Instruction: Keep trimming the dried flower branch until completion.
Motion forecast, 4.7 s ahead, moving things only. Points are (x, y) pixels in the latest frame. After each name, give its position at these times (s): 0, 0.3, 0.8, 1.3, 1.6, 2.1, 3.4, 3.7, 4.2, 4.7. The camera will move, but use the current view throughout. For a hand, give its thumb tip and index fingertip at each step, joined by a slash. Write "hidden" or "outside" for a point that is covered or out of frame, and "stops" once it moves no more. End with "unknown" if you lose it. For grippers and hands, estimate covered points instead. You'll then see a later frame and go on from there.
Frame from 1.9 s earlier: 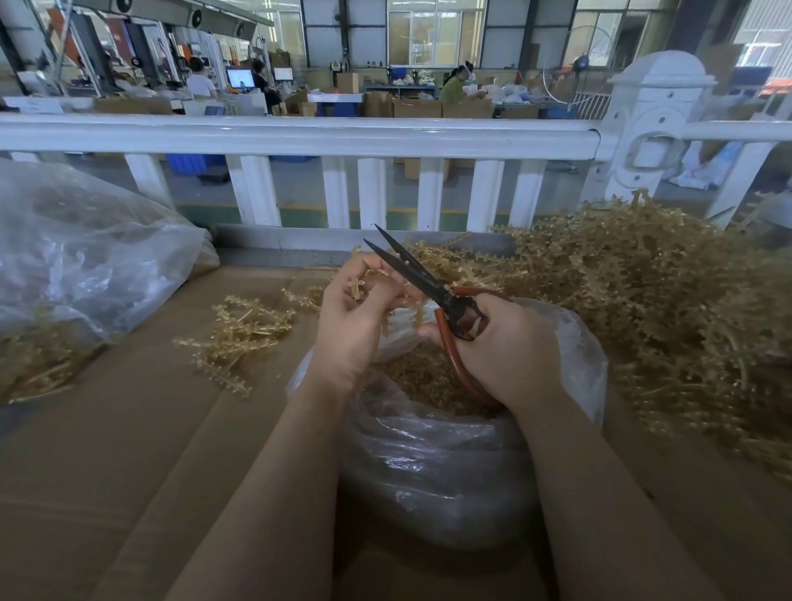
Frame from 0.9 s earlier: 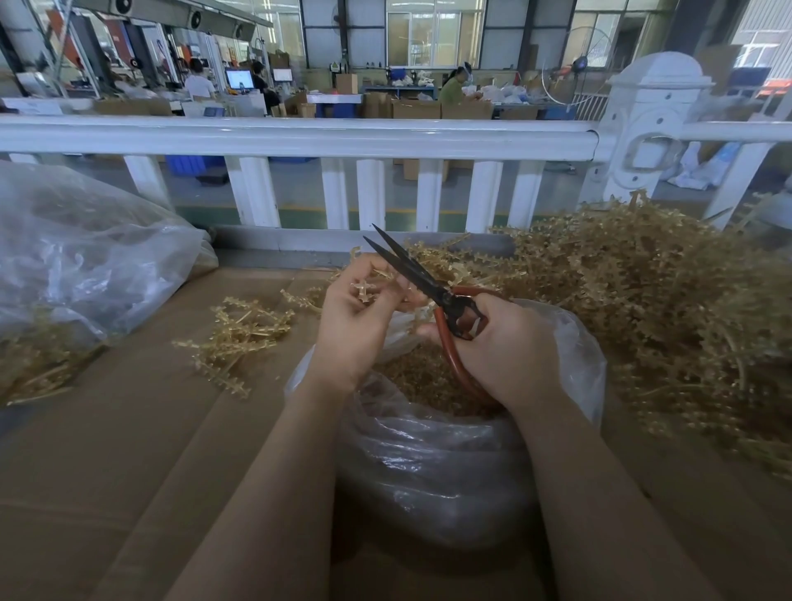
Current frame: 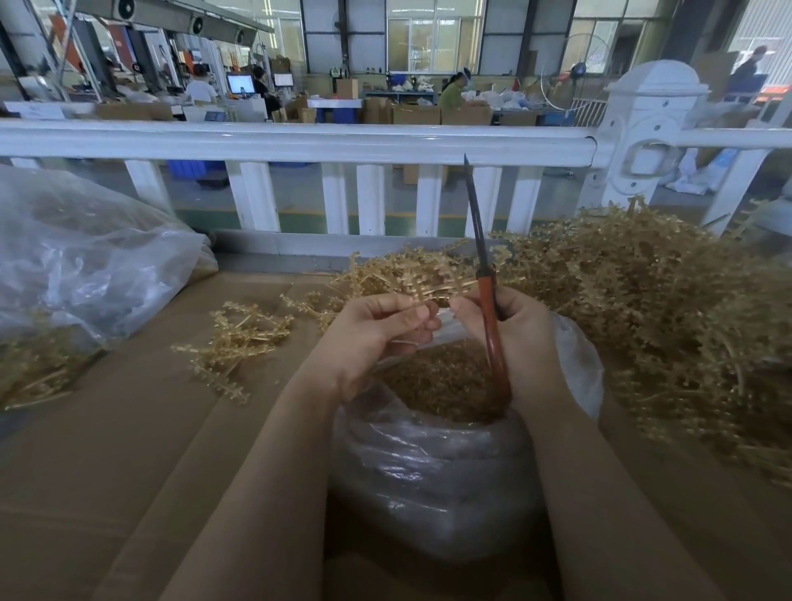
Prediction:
red-handled scissors: (486, 278) (493, 273) (491, 276) (511, 272) (471, 285) (481, 268) (446, 302) (439, 308) stops
golden dried flower branch: (427, 290) (422, 281) (421, 279) (421, 273) (421, 280) (422, 288) (374, 274) (364, 253) (352, 239) (357, 244)
left hand: (431, 314)/(435, 316) (414, 294)/(426, 297) (415, 295)/(429, 288) (390, 284)/(400, 259) (395, 281)/(405, 258) (411, 290)/(422, 258) (387, 276)/(385, 275) (388, 281)/(388, 271) (392, 284)/(390, 277) (387, 285)/(392, 280)
right hand: (449, 301)/(455, 309) (455, 291)/(460, 307) (452, 294)/(461, 314) (480, 283)/(467, 310) (439, 307)/(436, 320) (434, 322)/(446, 305) (413, 330)/(438, 317) (407, 343)/(441, 316) (407, 343)/(443, 321) (407, 345)/(433, 317)

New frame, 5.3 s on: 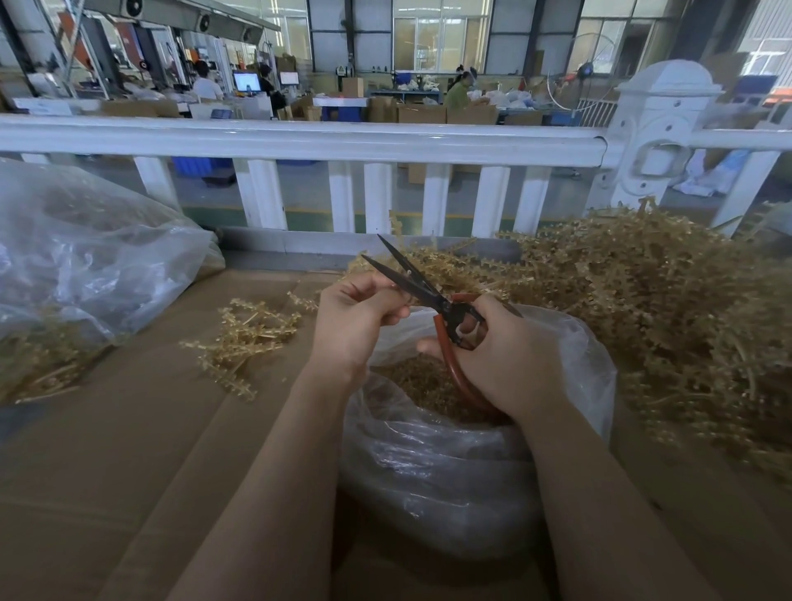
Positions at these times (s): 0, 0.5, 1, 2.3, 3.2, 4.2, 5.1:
red-handled scissors: (447, 309) (445, 309) (467, 287) (450, 303) (452, 304) (456, 294) (449, 305)
golden dried flower branch: (396, 263) (400, 261) (431, 285) (401, 266) (401, 261) (425, 274) (417, 274)
left hand: (400, 300)/(408, 293) (400, 302)/(404, 298) (434, 305)/(432, 295) (392, 280)/(401, 294) (393, 273)/(403, 277) (418, 285)/(417, 285) (401, 285)/(405, 289)
right hand: (417, 342)/(456, 323) (420, 345)/(451, 326) (436, 308)/(448, 323) (422, 328)/(458, 319) (426, 321)/(471, 337) (429, 319)/(452, 308) (422, 327)/(461, 327)

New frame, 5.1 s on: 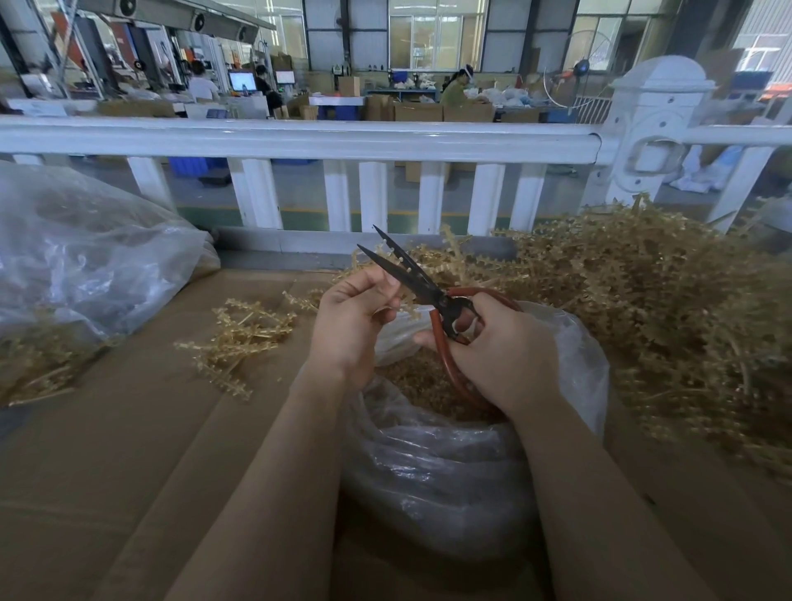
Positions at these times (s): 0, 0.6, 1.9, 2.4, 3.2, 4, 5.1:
red-handled scissors: (443, 304) (442, 303) (445, 306) (446, 306) (449, 301) (452, 290) (473, 280)
golden dried flower branch: (411, 273) (411, 275) (406, 286) (407, 289) (412, 294) (407, 293) (386, 264)
right hand: (416, 326)/(456, 325) (413, 332)/(456, 334) (416, 331)/(454, 330) (416, 335)/(452, 330) (415, 330)/(451, 335) (423, 315)/(442, 321) (435, 307)/(453, 301)

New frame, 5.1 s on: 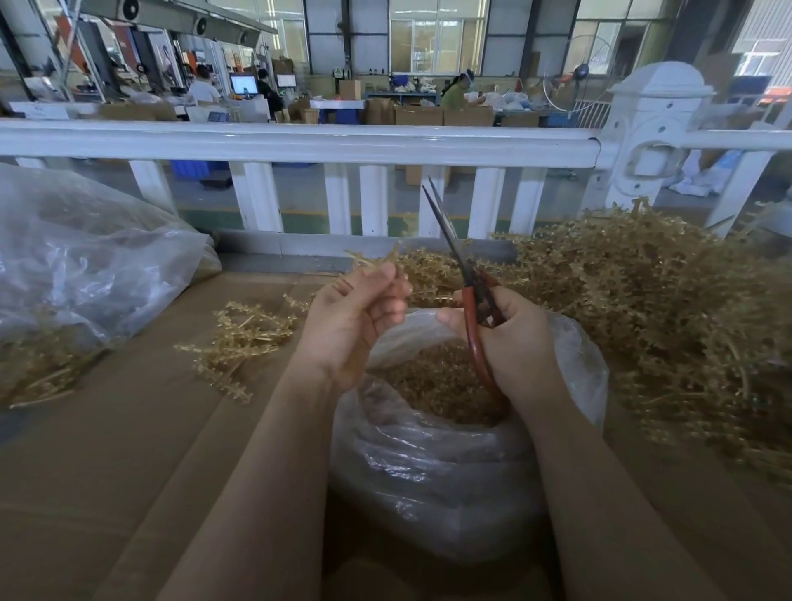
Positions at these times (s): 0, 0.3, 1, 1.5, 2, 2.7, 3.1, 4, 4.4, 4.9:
red-handled scissors: (473, 283) (463, 288) (439, 307) (441, 308) (441, 309) (441, 307) (442, 307) (445, 303) stops
golden dried flower branch: (386, 266) (371, 252) (364, 250) (362, 251) (363, 252) (367, 253) (371, 254) (364, 254) (389, 258) (392, 259)
left hand: (395, 271)/(405, 278) (389, 266)/(397, 267) (375, 269)/(389, 272) (375, 267)/(388, 265) (372, 271)/(388, 265) (379, 269)/(394, 272) (388, 271)/(399, 269) (377, 265)/(387, 266) (401, 278)/(410, 276) (406, 277)/(414, 273)
right hand: (435, 309)/(453, 304) (431, 312)/(448, 302) (411, 336)/(439, 321) (413, 335)/(451, 324) (413, 334)/(452, 330) (414, 334)/(450, 330) (415, 334)/(454, 341) (415, 329)/(446, 322) (420, 330)/(449, 326) (421, 327)/(448, 332)

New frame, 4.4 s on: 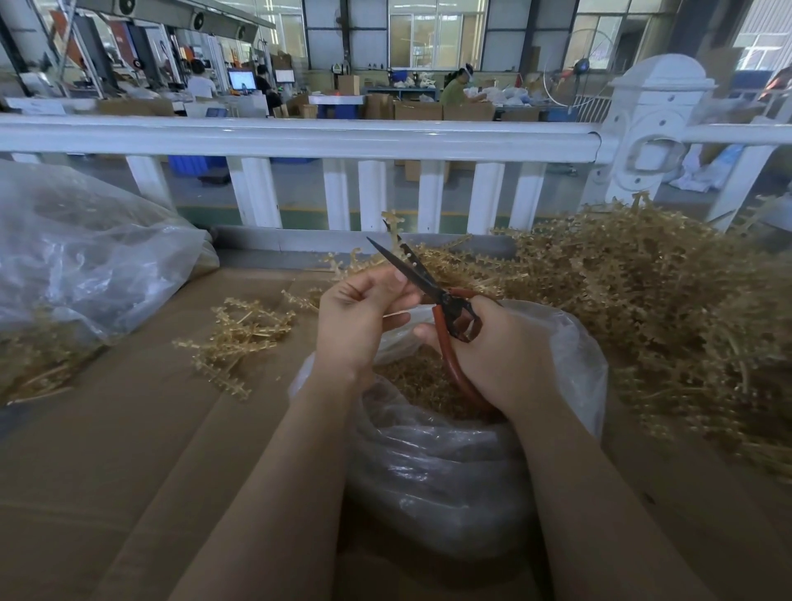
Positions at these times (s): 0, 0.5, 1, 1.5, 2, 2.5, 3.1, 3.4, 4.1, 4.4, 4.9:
red-handled scissors: (447, 301) (446, 299) (446, 299) (443, 299) (444, 302) (450, 292) (477, 276) (474, 278) (442, 300) stops
golden dried flower branch: (387, 254) (391, 255) (393, 258) (391, 258) (381, 253) (380, 256) (424, 276) (428, 283) (388, 281) (386, 281) (387, 295)
left hand: (400, 274)/(409, 272) (404, 273)/(413, 269) (408, 276)/(416, 273) (404, 277)/(413, 274) (393, 271)/(397, 271) (392, 271)/(400, 274) (388, 261)/(389, 307) (423, 278)/(417, 271) (388, 275)/(399, 283) stops
right hand: (419, 326)/(448, 322) (420, 323)/(447, 328) (419, 323)/(451, 330) (416, 328)/(450, 336) (414, 323)/(447, 335) (429, 311)/(450, 333) (450, 300)/(449, 304) (447, 303)/(450, 302) (413, 324)/(444, 316) (413, 327)/(448, 324) (413, 325)/(446, 323)

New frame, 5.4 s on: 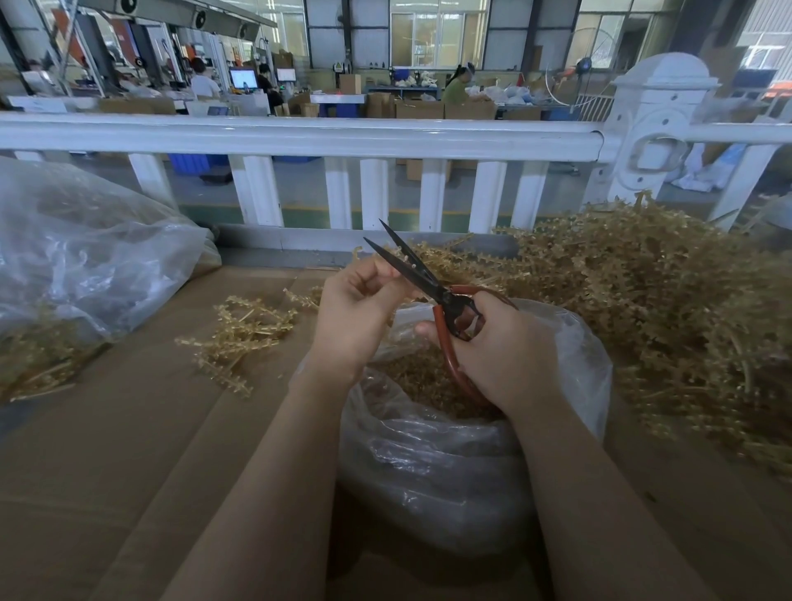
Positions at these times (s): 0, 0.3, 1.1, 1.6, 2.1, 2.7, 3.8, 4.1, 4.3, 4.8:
red-handled scissors: (447, 299) (445, 299) (444, 301) (446, 300) (447, 301) (447, 301) (493, 273) (514, 263) (515, 262) (483, 276)
golden dried flower branch: (391, 285) (393, 298) (400, 310) (406, 316) (406, 320) (406, 322) (434, 315) (452, 302) (446, 292) (436, 274)
left hand: (407, 282)/(414, 283) (392, 275)/(404, 279) (394, 280)/(402, 275) (397, 274)/(415, 274) (397, 277)/(414, 281) (395, 281)/(413, 283) (413, 272)/(406, 293) (451, 309)/(446, 321) (440, 301)/(439, 309) (431, 291)/(431, 296)
right hand: (418, 321)/(457, 325) (417, 323)/(452, 326) (415, 324)/(441, 317) (422, 320)/(457, 331) (418, 324)/(451, 326) (417, 324)/(451, 329) (451, 299)/(456, 299) (468, 287)/(476, 290) (468, 285)/(473, 288) (444, 302)/(449, 303)

